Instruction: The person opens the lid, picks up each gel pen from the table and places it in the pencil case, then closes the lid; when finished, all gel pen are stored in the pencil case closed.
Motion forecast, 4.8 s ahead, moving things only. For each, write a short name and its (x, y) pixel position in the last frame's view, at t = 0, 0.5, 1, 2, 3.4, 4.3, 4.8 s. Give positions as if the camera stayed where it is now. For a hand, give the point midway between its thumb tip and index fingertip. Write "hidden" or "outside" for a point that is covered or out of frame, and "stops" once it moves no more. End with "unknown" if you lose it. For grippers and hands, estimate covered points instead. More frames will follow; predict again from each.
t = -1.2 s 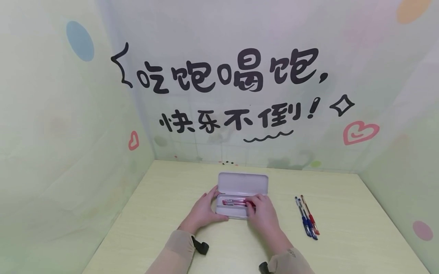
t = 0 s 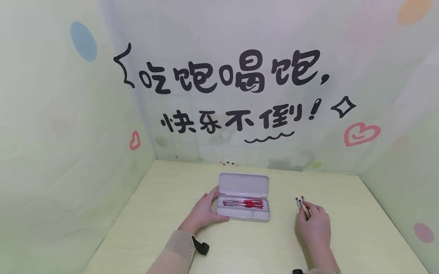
red gel pen: (309, 212) (310, 214) (310, 214) (309, 212) (252, 200) (242, 202) (242, 200)
right hand: (305, 208) (313, 213) (314, 216) (312, 214) (256, 203) (245, 207) (243, 208)

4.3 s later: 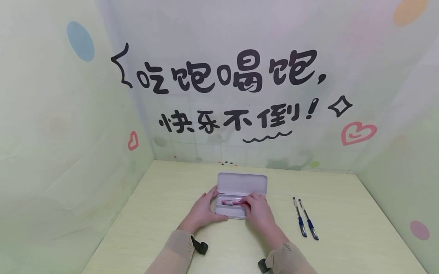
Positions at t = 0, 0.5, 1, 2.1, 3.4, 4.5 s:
blue gel pen: (309, 219) (309, 219) (309, 219) hidden (304, 215) (300, 211)
right hand: (244, 206) (241, 207) (249, 201) (294, 204) (306, 215) (301, 209)

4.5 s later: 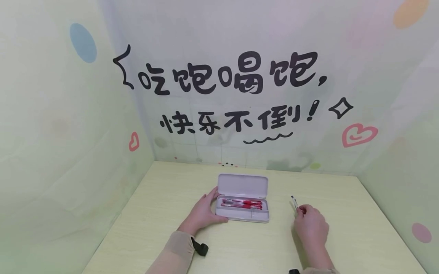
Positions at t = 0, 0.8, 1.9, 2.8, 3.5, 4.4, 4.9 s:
blue gel pen: (300, 212) (258, 199) (240, 200) (244, 202) stops
right hand: (302, 211) (258, 201) (239, 204) (264, 198) (299, 207) (304, 218) (304, 218)

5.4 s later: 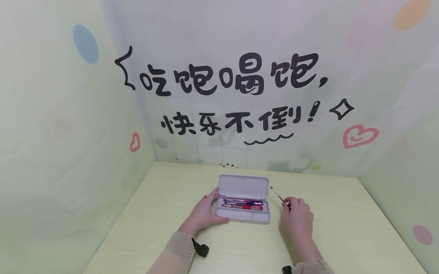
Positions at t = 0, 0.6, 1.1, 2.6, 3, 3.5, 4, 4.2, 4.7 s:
lavender pencil case with hinged lid: (244, 199) (244, 199) (244, 199) (244, 199) (243, 201) (243, 207) stops
blue gel pen: (284, 202) (248, 200) (242, 199) hidden hidden hidden hidden hidden hidden
right hand: (287, 204) (252, 203) (244, 205) (259, 176) (259, 183) (259, 195) (256, 212) (255, 215) (256, 219)

